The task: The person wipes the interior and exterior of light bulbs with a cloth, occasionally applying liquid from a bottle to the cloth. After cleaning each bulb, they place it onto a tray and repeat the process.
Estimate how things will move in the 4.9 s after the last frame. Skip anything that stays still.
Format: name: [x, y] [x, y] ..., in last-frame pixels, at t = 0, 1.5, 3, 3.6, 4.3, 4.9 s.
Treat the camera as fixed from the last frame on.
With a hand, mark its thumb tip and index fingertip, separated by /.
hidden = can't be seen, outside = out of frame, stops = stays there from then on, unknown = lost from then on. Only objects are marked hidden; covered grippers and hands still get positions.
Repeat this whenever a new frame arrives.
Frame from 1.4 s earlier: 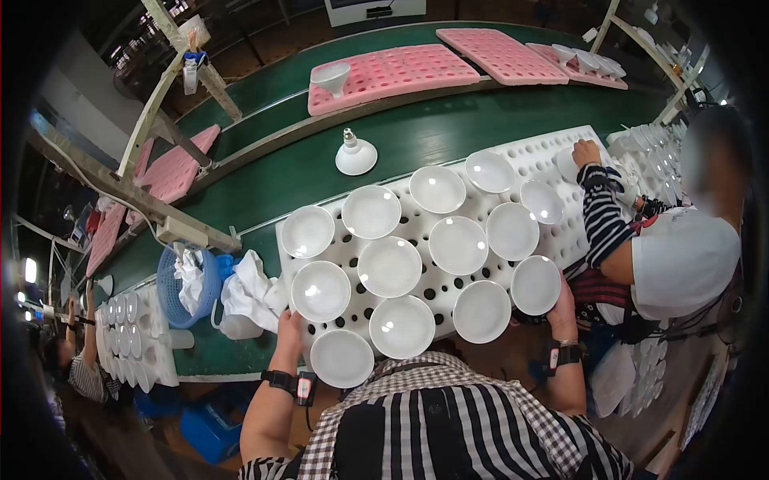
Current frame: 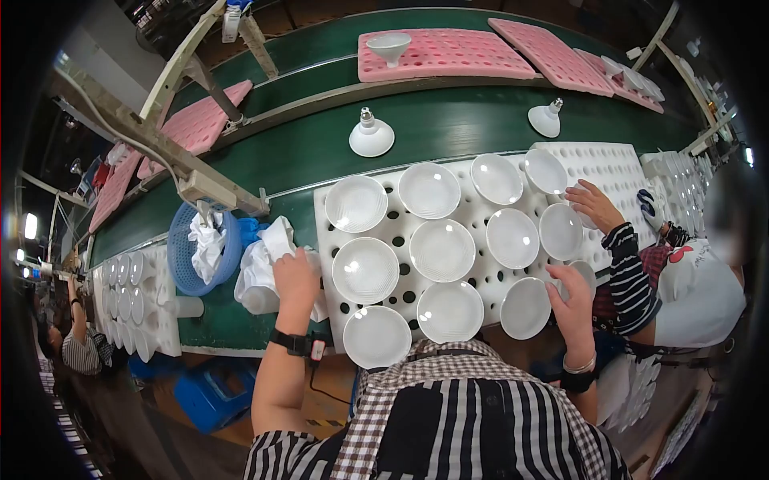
white reflector light bulb: [371, 134] [324, 142] [375, 183] [398, 125] [395, 141] [395, 141]
small folded white wiping pad: [305, 260] [298, 238] [291, 200] [285, 273] [322, 301] [369, 321]
left hand: [310, 274]/[307, 258] [311, 256]/[299, 236] [300, 227]/[300, 202] [295, 297]/[290, 272] [323, 316]/[316, 295] [389, 353]/[372, 317]
right hand: [551, 286]/[552, 268] [353, 138]/[357, 124] [436, 183]/[434, 163] [412, 113]/[415, 107] [499, 339]/[493, 323] [500, 338]/[521, 276]

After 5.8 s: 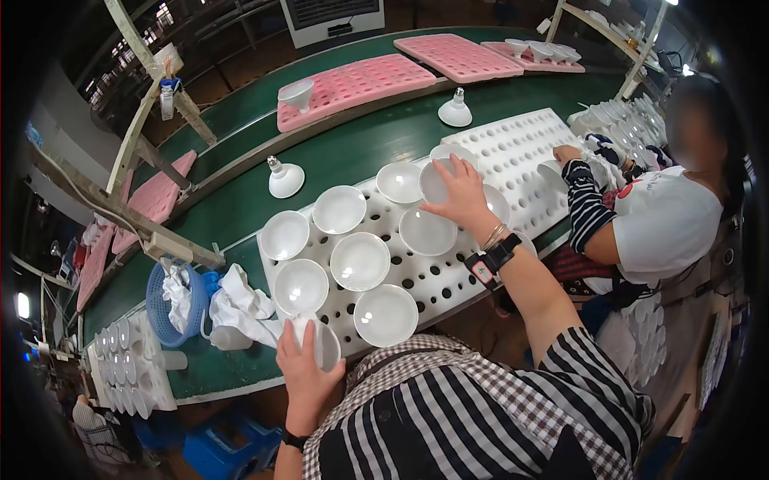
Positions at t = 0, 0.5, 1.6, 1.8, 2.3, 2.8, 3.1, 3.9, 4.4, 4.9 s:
white reflector light bulb: [316, 346] [278, 255] [316, 239] stops
white reflector light bulb: [386, 316] [386, 316] [376, 322] [382, 318] [381, 204] stops
white reflector light bulb: [525, 247] [525, 247] [525, 247] [525, 247] [525, 247] [525, 247] [525, 247] [512, 270] [372, 344] [319, 343]
small folded white wiping pad: [300, 329] [252, 229] [308, 224] [293, 232] [262, 297] [271, 319] [278, 328] [285, 346] [293, 364] [288, 325]
left hand: [340, 364]/[311, 325] [301, 275]/[258, 229] [319, 245]/[310, 223] [304, 250]/[294, 229] [270, 311]/[258, 294] [274, 328]/[264, 313] [282, 337]/[273, 324] [309, 349]/[298, 344] [283, 387]/[289, 365] [293, 355]/[289, 335]
right hand: [427, 208]/[437, 161] [411, 329]/[394, 297] [399, 344]/[346, 327] [404, 347]/[348, 315] [377, 232]/[356, 187] [506, 247]/[522, 223] [511, 279]/[553, 252] [517, 263]/[511, 250] [378, 354]/[376, 336] [320, 333]/[316, 315]

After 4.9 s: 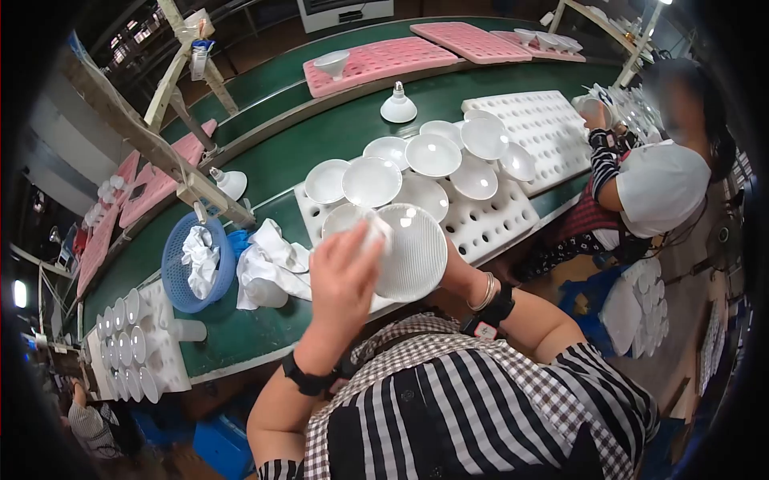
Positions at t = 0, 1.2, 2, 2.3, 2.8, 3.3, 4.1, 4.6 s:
white reflector light bulb: [406, 252] [405, 195] [414, 238] [411, 244] [413, 244] [413, 249] stops
small folded white wiping pad: [376, 233] [369, 191] [395, 224] [389, 232] [387, 240] stops
left hand: [376, 269]/[380, 240] [385, 211]/[364, 173] [397, 249]/[396, 206] [393, 255]/[393, 210] [392, 265]/[393, 222] [393, 267]/[395, 220] [393, 265]/[390, 223] [399, 268]/[397, 225]
right hand: [400, 249]/[393, 233] [419, 224]/[406, 185] [432, 263]/[411, 240] [427, 279]/[404, 243] [426, 278]/[406, 247] [425, 283]/[407, 246] [427, 286]/[404, 249] [429, 288]/[409, 248]

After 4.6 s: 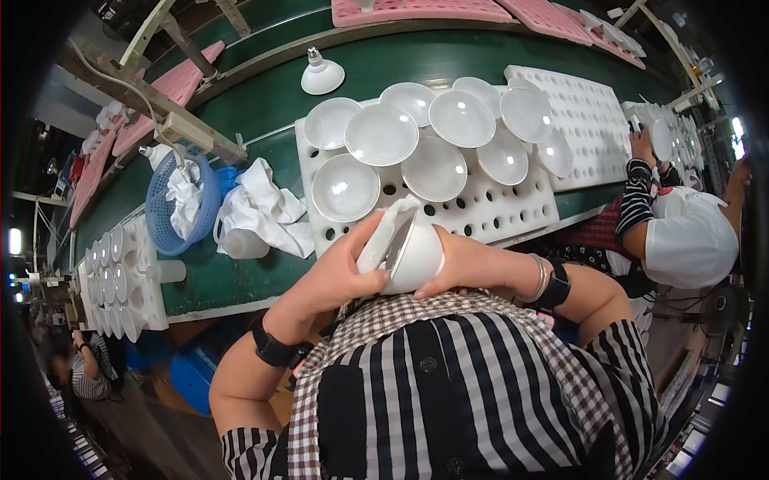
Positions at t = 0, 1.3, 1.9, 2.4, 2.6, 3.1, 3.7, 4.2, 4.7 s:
white reflector light bulb: [415, 252] [410, 269] [409, 266] [413, 261] [411, 263] [415, 262] [417, 258] [411, 256] [410, 261]
small folded white wiping pad: [386, 235] [392, 217] [388, 214] [388, 234] [388, 215] [391, 233] [387, 247] [384, 240] [386, 240]
left hand: [387, 277]/[398, 213] [393, 257]/[407, 198] [385, 259]/[398, 201] [384, 282]/[402, 210] [388, 257]/[400, 195] [388, 278]/[404, 212] [387, 286]/[399, 224] [385, 276]/[397, 220] [385, 274]/[396, 219]
right hand: [418, 298]/[407, 234] [415, 309]/[414, 233] [414, 307]/[414, 221] [423, 304]/[414, 243] [419, 306]/[411, 214] [421, 308]/[419, 222] [423, 294]/[413, 241] [423, 289]/[412, 277] [422, 294]/[413, 286]

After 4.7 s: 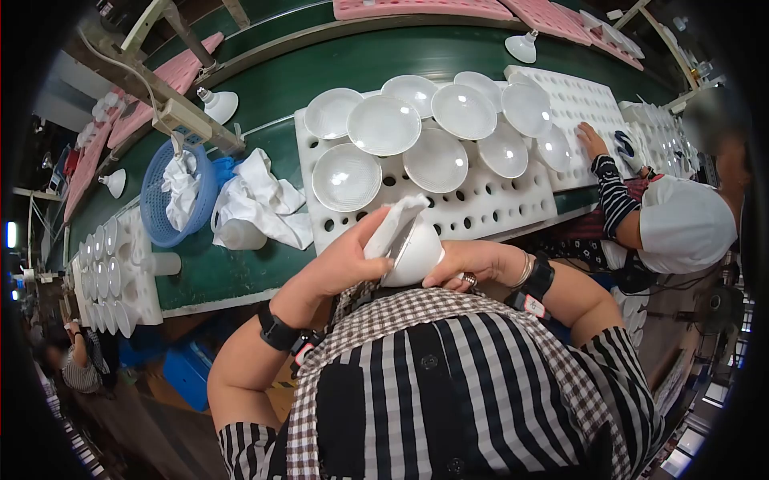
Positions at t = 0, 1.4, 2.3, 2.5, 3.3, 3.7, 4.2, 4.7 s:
white reflector light bulb: [413, 251] [407, 256] [414, 249] [416, 238] [358, 264] [361, 248] [360, 241] [350, 214]
small folded white wiping pad: [393, 227] [381, 213] [312, 234] [262, 262] [198, 296] stops
large white cloth: [260, 199] [260, 199] [260, 199] [260, 199] [260, 199] [258, 199] [290, 217] [306, 228]
left hand: [390, 262]/[401, 207] [394, 250]/[401, 196] [320, 247]/[321, 229] [271, 270]/[261, 257] [345, 266]/[360, 230] [299, 223]/[291, 215] [354, 220]/[362, 207] [286, 229]/[287, 219]
right hand: [426, 284]/[416, 276] [418, 294]/[407, 277] [420, 290]/[410, 258] [419, 280]/[411, 256] [359, 306]/[354, 287] [365, 289]/[362, 267] [353, 269]/[356, 253] [354, 262]/[350, 245]

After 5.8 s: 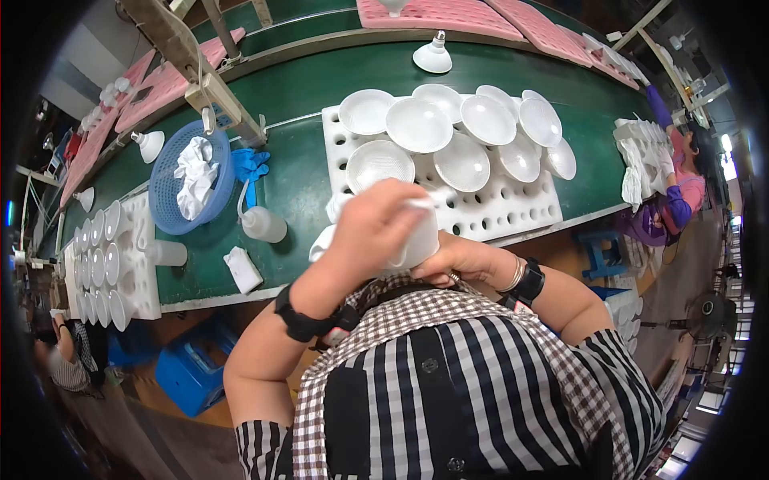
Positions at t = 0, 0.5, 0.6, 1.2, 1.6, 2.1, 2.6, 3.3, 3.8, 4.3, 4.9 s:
white reflector light bulb: [417, 238] [421, 232] [420, 232] [412, 231] [408, 233] [414, 211] [442, 192] [396, 260] [405, 234] [409, 201] [406, 202]
large white cloth: [335, 228] [335, 217] [330, 219] [340, 238] [332, 235] [326, 217] [319, 230] [386, 247] [356, 257] [366, 183] [365, 197]
left hand: [415, 204]/[421, 191] [329, 174]/[331, 159] [338, 172]/[338, 154] [389, 244]/[401, 215] [396, 220]/[397, 212] [409, 212]/[412, 202] [347, 259]/[341, 230] [415, 207]/[424, 206] [377, 233]/[378, 218] [359, 235]/[379, 213] [376, 196]/[374, 178]
right hand: [415, 273]/[402, 262] [431, 270]/[424, 270] [430, 268]/[428, 270] [421, 263]/[423, 265] [414, 264]/[417, 265] [410, 240]/[415, 246] [451, 220]/[419, 220] [412, 286]/[396, 243] [422, 263]/[416, 220] [422, 241]/[416, 231] [433, 229]/[416, 179]

